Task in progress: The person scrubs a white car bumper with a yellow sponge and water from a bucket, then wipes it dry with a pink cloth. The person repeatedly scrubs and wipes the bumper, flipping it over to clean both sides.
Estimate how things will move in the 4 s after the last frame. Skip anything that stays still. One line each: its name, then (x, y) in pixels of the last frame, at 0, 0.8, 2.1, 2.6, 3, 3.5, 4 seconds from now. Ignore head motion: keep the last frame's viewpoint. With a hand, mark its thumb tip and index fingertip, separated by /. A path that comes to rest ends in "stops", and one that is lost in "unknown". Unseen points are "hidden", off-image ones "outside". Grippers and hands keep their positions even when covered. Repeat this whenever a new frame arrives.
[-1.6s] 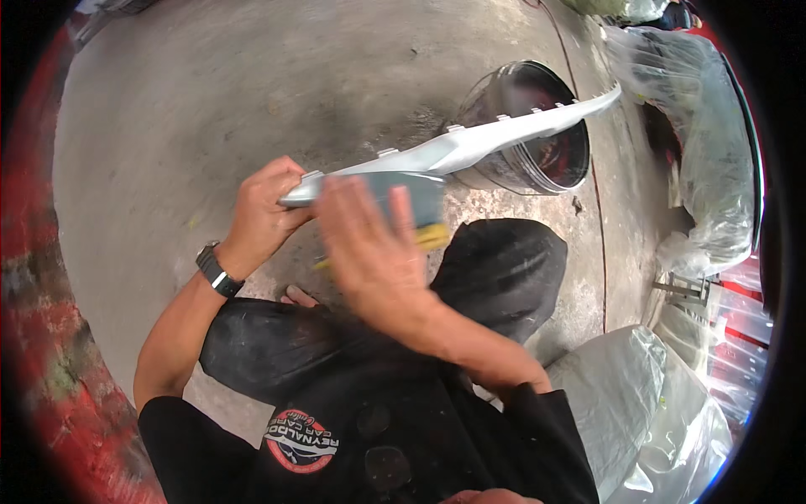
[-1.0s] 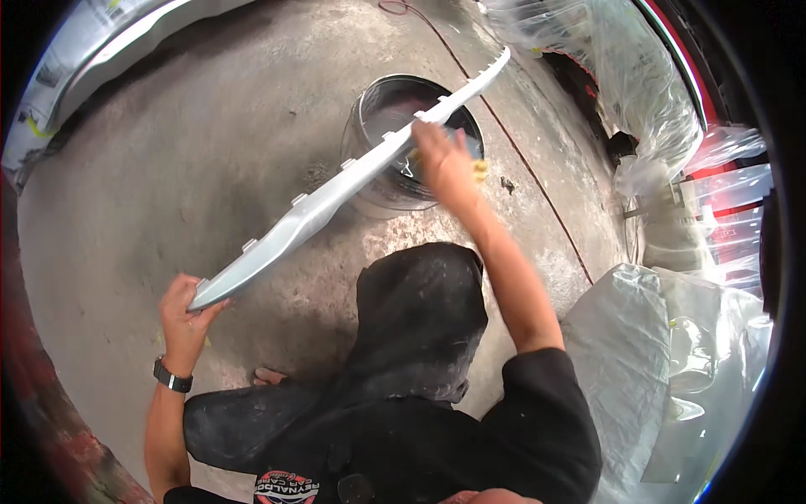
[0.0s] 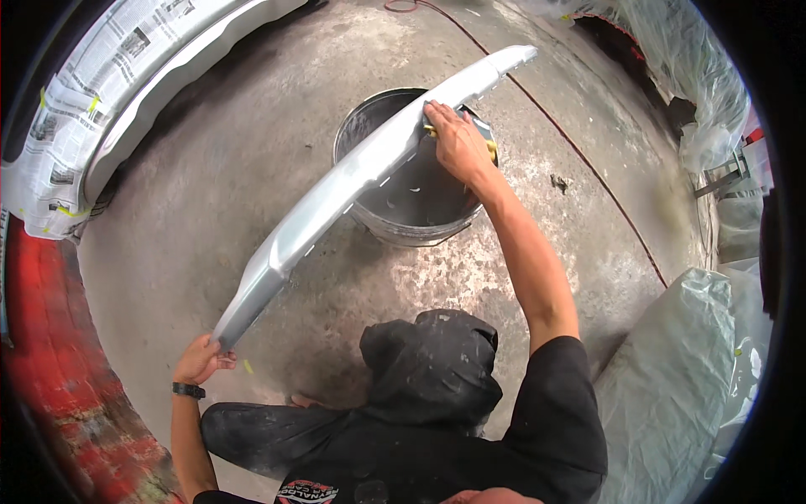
long silver-white bumper trim: (359, 168) (349, 174) (418, 166) (401, 174) (399, 172) (405, 174) (413, 157)
yellow sponge with grey sandpaper: (469, 136) (437, 156) (519, 146) (464, 180) (465, 175) (525, 226) (498, 231)
left hand: (220, 342)/(227, 336) (302, 270)/(265, 221) (268, 280)/(263, 252) (263, 280)/(261, 250) (262, 282)/(258, 253) (335, 239)/(313, 188) (398, 198)/(379, 155)
right hand: (442, 132)/(429, 107) (441, 162)/(417, 132) (491, 142)/(487, 116) (447, 182)/(425, 152) (449, 178)/(423, 153) (524, 234)/(525, 200) (506, 240)/(511, 184)

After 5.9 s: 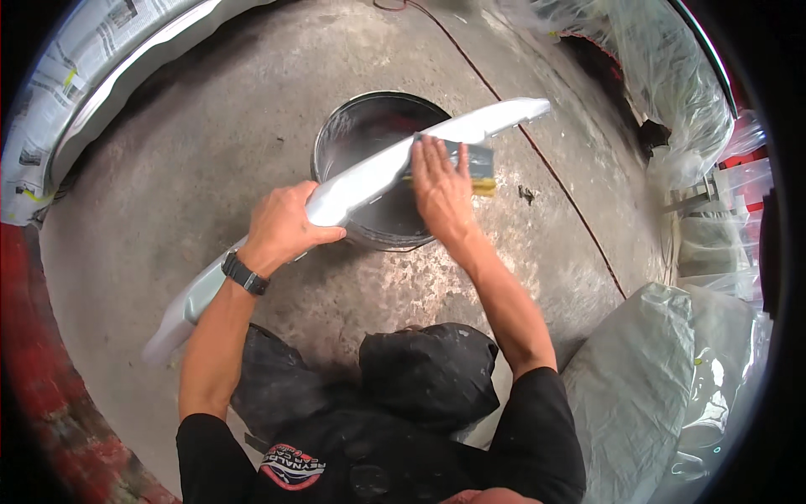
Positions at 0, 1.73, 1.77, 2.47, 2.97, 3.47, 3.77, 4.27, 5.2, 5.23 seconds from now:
yellow sponge with grey sandpaper: (466, 168) (403, 190) (396, 192) (414, 197) (482, 164) (430, 180) (510, 183) (444, 189) (460, 159) (468, 157)
right hand: (413, 182)/(408, 145) (371, 216)/(348, 179) (360, 226)/(334, 192) (392, 216)/(362, 185) (445, 171)/(438, 136) (384, 200)/(364, 164) (460, 177)/(452, 147) (399, 214)/(379, 179) (409, 187)/(386, 157) (425, 180)/(406, 147)

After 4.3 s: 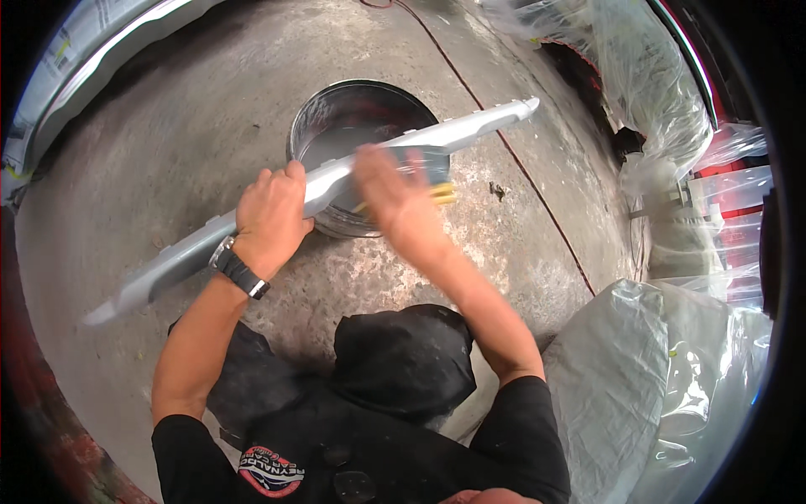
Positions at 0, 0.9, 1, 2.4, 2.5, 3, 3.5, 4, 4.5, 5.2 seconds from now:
long silver-white bumper trim: (317, 186) (311, 186) (311, 184) (292, 201) (292, 204) (292, 203) (294, 202) (267, 216) (277, 218) (280, 209)
yellow sponge with grey sandpaper: (422, 176) (438, 150) (447, 148) (449, 157) (456, 170) (396, 188) (458, 166) (342, 185) (430, 160) (394, 171)
left hand: (303, 219)/(291, 185) (312, 220)/(286, 183) (313, 219)/(287, 178) (272, 245)/(260, 206) (271, 244)/(260, 205) (270, 246)/(262, 203) (280, 251)/(267, 194) (246, 261)/(232, 236) (249, 259)/(234, 233) (243, 252)/(228, 226)
right hand: (375, 200)/(358, 163) (386, 176)/(366, 143) (402, 169)/(386, 136) (424, 169)/(412, 136) (429, 179)/(418, 146) (375, 211)/(345, 177) (427, 176)/(412, 142) (333, 224)/(295, 194) (395, 177)/(374, 141) (381, 182)/(360, 146)

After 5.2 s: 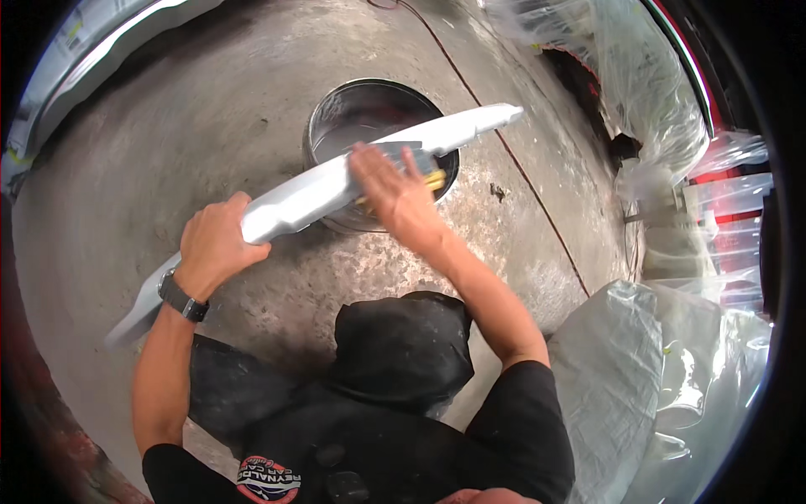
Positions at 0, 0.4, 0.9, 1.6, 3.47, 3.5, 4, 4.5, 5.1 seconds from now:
long silver-white bumper trim: (300, 202) (302, 197) (320, 186) (321, 135) (360, 123) (360, 123) (334, 130) (309, 140) (258, 154)
yellow sponge with grey sandpaper: (409, 170) (414, 176) (386, 207) (429, 188) (363, 164) (363, 164) (363, 164) (363, 164) hidden
left hand: (260, 243)/(246, 216) (264, 248)/(251, 220) (271, 255)/(254, 178) (295, 178)/(297, 125) (335, 150)/(338, 106) (324, 154)/(328, 109) (157, 215)/(140, 197) (131, 225)/(123, 225) (99, 250)/(115, 237)
right hand: (396, 180)/(378, 144) (394, 197)/(375, 162) (392, 232)/(365, 191) (474, 185)/(455, 174) (438, 118)/(447, 102) (440, 118)/(449, 103) (446, 117)/(454, 103) (394, 190)/(398, 189) (159, 181)/(162, 180)

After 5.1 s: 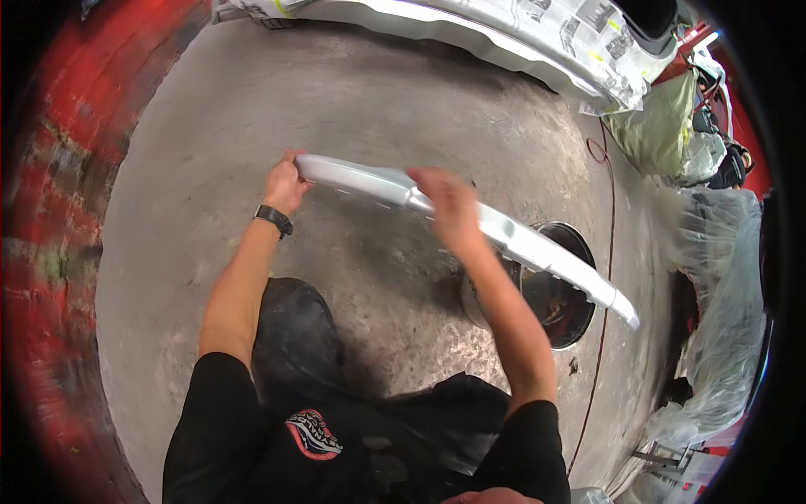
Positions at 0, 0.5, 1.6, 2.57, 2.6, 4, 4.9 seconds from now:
long silver-white bumper trim: (486, 220) (488, 229) (562, 261) (586, 212) (584, 213) (600, 289) (566, 270)
left hand: (286, 148)/(306, 152) (291, 164)/(300, 160) (544, 265)/(564, 224) (537, 203)/(582, 181) (534, 204)/(579, 180) (438, 240)/(476, 190) (461, 218)/(497, 206)
right hand: (427, 176)/(417, 171) (335, 190)/(350, 169) (523, 294)/(520, 291) (505, 284)/(503, 290) (503, 286)/(501, 292) (636, 311)/(639, 304) (592, 276)/(616, 270)

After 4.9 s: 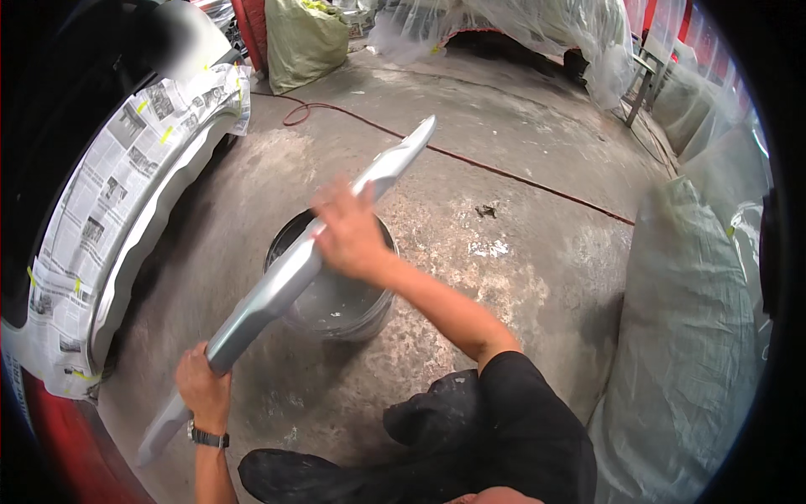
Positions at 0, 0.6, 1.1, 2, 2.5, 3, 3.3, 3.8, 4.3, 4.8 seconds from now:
long silver-white bumper trim: (290, 275) (279, 302) (262, 315) (281, 299) (270, 317) (274, 329) (278, 343) (275, 351) (273, 339) (278, 343)
left hand: (220, 364)/(205, 344) (217, 356)/(210, 341) (244, 332)/(238, 312) (258, 381)/(222, 341) (188, 410)/(163, 386) (205, 428)/(194, 424) (208, 434)/(203, 435) (205, 439)/(203, 440) (221, 432)/(209, 429) (230, 437)/(207, 432)
right hand: (311, 235)/(314, 201) (415, 173)/(430, 158) (337, 235)/(331, 243) (373, 227)/(355, 220) (398, 210)/(373, 198) (421, 203)/(382, 187) (436, 198)/(387, 188) (431, 198)/(383, 192) (429, 192)/(389, 178) (417, 190)/(376, 190)

